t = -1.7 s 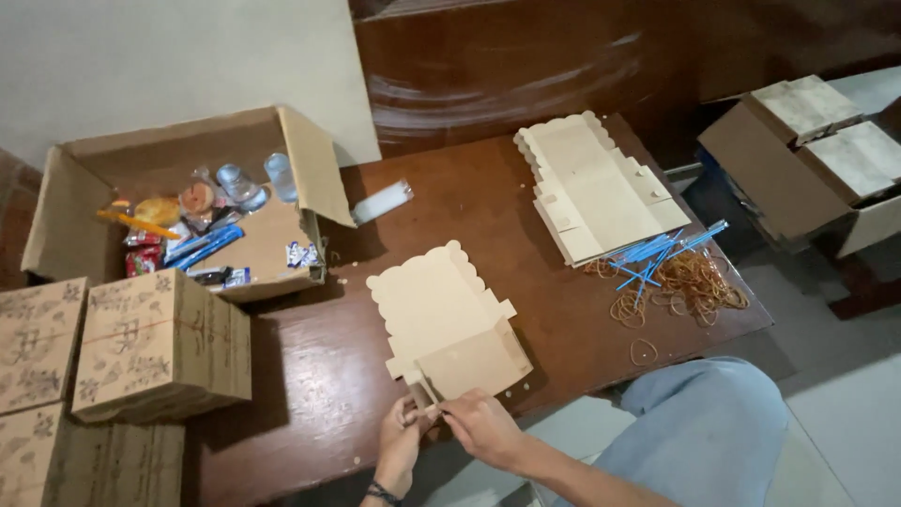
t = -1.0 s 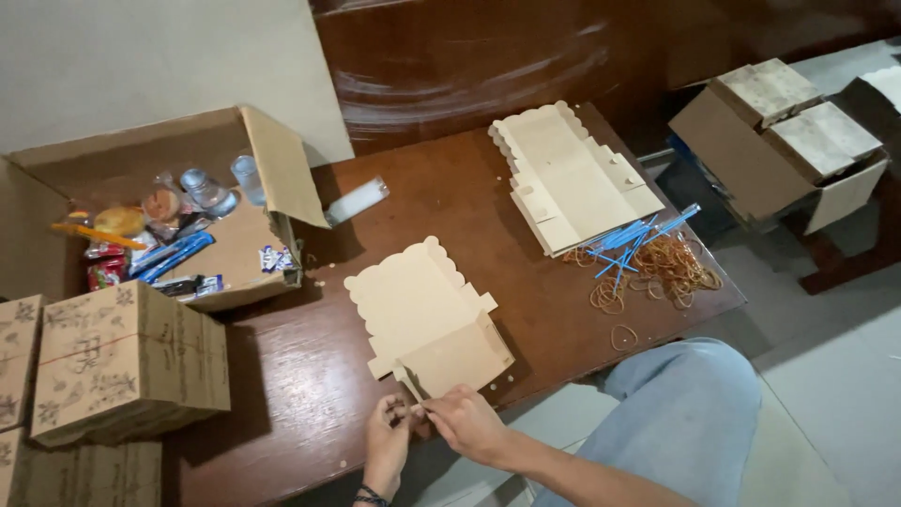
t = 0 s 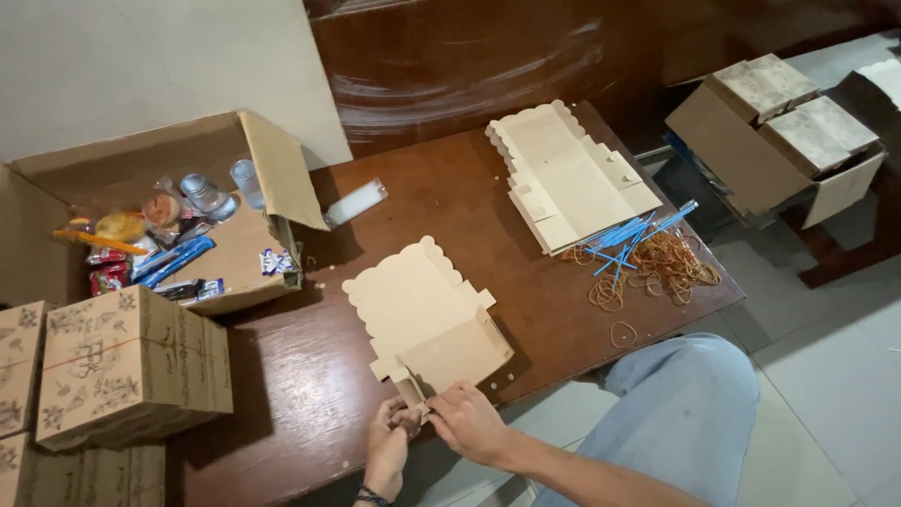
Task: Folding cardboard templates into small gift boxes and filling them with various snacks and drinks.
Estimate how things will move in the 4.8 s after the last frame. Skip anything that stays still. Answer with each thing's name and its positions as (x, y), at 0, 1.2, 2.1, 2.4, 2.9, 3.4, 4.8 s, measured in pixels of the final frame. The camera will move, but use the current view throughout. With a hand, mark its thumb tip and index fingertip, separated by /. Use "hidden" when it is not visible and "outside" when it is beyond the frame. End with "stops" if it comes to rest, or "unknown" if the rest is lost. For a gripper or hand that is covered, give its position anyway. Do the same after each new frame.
scalloped cardboard gift box template: (428, 323) (417, 329) (411, 349) (412, 350) (415, 354) (410, 352) (418, 372)
left hand: (416, 412)/(410, 399) (404, 410)/(401, 392) (381, 413)/(367, 418) (377, 380)/(356, 378) (396, 375)/(398, 382) (377, 326)/(345, 333) (361, 357)/(332, 353)
right hand: (429, 417)/(428, 410) (426, 432)/(417, 429) (468, 359)/(480, 317) (452, 365)/(490, 324) (450, 377)/(446, 344) (454, 377)/(442, 348) (458, 367)/(449, 342)

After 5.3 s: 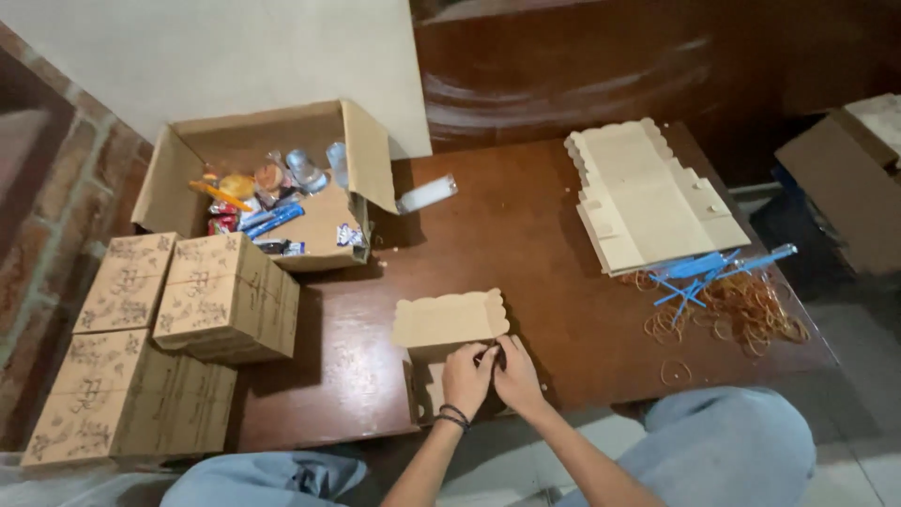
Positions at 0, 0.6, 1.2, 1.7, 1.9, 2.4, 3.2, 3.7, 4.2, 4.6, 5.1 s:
left hand: (497, 349)/(492, 351) (489, 353)/(492, 364) (492, 355)/(496, 363) (485, 353)/(494, 358) (487, 355)/(496, 361) (487, 352)/(494, 358) (480, 354)/(489, 363) (475, 363)/(479, 363) (473, 363)/(477, 362) (477, 359)/(479, 361) (467, 359)/(470, 356)
right hand: (495, 362)/(490, 345) (501, 353)/(498, 368) (508, 354)/(497, 369) (502, 350)/(499, 370) (502, 353)/(496, 369) (499, 347)/(497, 370) (499, 352)/(491, 363) (492, 358)/(499, 366) stops

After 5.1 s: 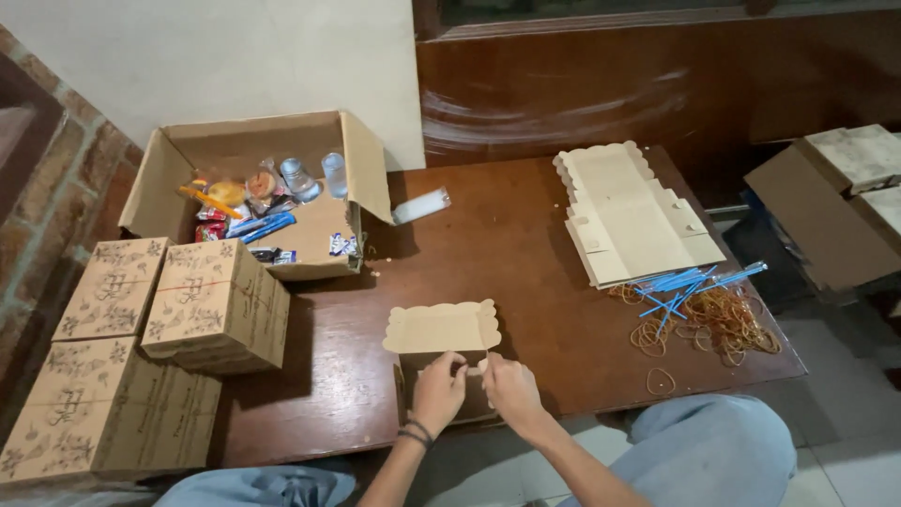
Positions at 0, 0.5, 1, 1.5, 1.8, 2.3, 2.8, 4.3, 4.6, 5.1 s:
left hand: (463, 368)/(465, 366) (458, 376)/(460, 368) (479, 364)/(485, 365) (465, 369)/(470, 363) (387, 390)/(370, 374) (390, 382)/(397, 382) (388, 381)/(398, 381) (394, 378)/(398, 385) (397, 376)/(406, 376) (401, 372)/(405, 377)
right hand: (490, 365)/(492, 379) (487, 366)/(490, 379) (487, 366)/(488, 376) (487, 362)/(497, 377) (448, 365)/(456, 366) (401, 364)/(406, 380) (405, 377)/(405, 380) (402, 379)/(396, 378) (405, 373)/(410, 370) (413, 369)/(410, 381)

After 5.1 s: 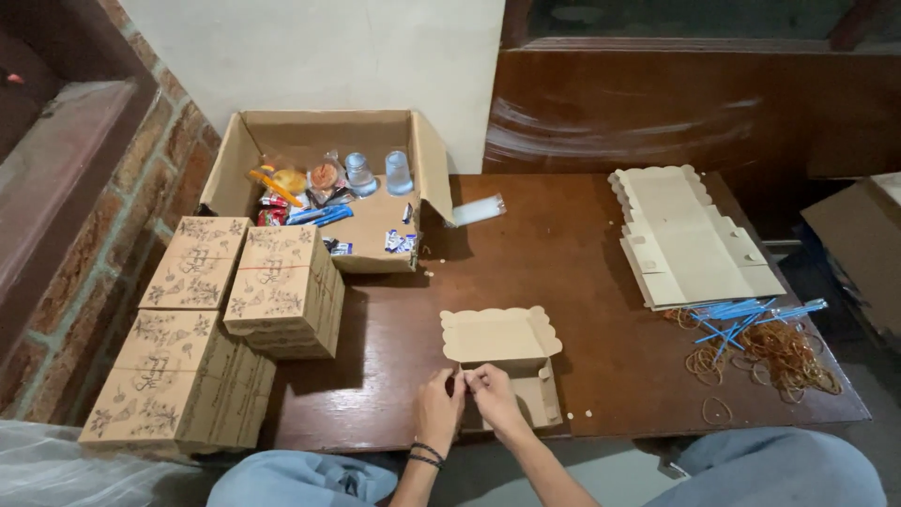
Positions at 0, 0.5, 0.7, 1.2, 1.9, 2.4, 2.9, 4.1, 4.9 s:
scalloped cardboard gift box template: (503, 366) (499, 369) (500, 370) (497, 362) (498, 380) (500, 392) (507, 400) (507, 386) (504, 359)
left hand: (458, 374)/(460, 379) (454, 380)/(451, 393) (463, 374)/(457, 372) (458, 360)/(440, 333) (446, 359)/(459, 368) (450, 361)/(446, 343) (448, 371)/(458, 369) (439, 378)/(448, 376) (456, 381)/(458, 374)
right hand: (468, 373)/(464, 384) (499, 379)/(490, 371) (554, 352)/(572, 332) (546, 347)/(541, 338) (557, 351)/(538, 348) (534, 355)/(543, 340) (465, 371)/(474, 375) (447, 375)/(449, 377) (463, 377)/(455, 376)

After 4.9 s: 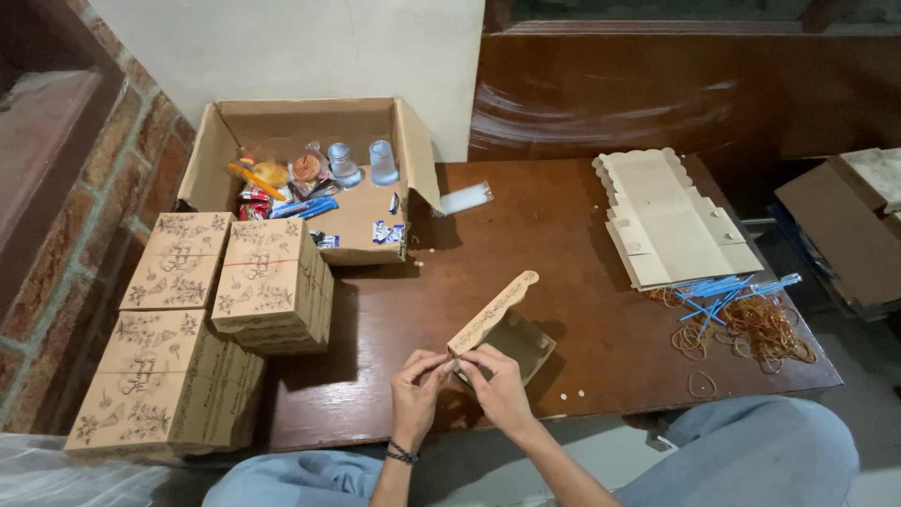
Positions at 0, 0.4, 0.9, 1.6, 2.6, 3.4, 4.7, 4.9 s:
scalloped cardboard gift box template: (498, 341) (500, 341) (502, 344) (506, 344) (504, 353) (503, 364) (500, 368) (505, 371)
left hand: (452, 365)/(453, 358) (447, 363)/(454, 353) (447, 363)/(453, 357) (439, 369)/(456, 354) (451, 367)/(453, 351) (444, 355)/(441, 335) (440, 344)/(440, 343) (442, 344)/(446, 348)
right hand: (459, 361)/(450, 360) (461, 362)/(453, 361) (462, 364)/(459, 365) (463, 364)/(462, 366) (465, 377)/(451, 356) (457, 384)/(457, 342) (548, 353)/(528, 337) (550, 354)/(532, 339)

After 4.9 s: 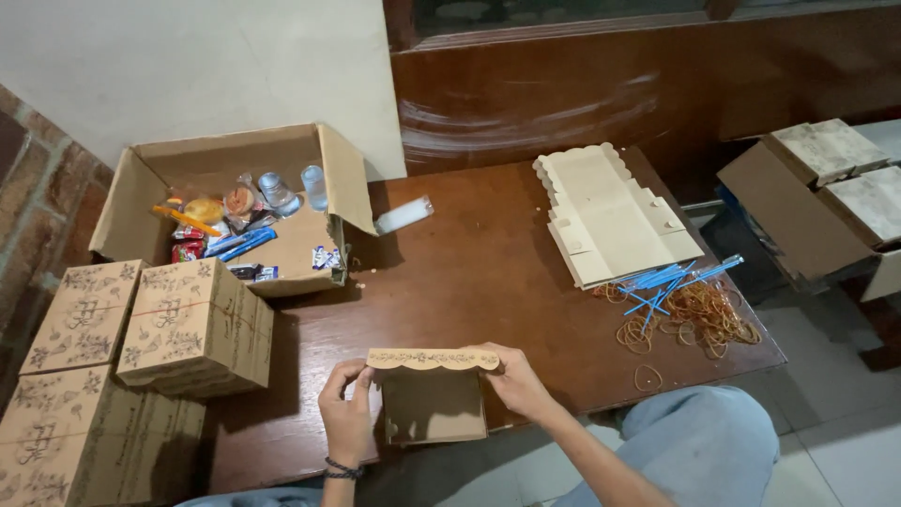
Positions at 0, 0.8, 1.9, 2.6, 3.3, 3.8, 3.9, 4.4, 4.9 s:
scalloped cardboard gift box template: (434, 392) (430, 390) (416, 387) (419, 385) (418, 388) (419, 380) (419, 379) (422, 380) (424, 387)
left hand: (368, 371)/(373, 374) (372, 363)/(337, 351) (462, 379)/(464, 384) (461, 374)/(468, 361) (464, 378)/(469, 369) (453, 377)/(453, 367) (455, 371)/(453, 359) (460, 368)/(466, 375) (469, 371)/(476, 368)

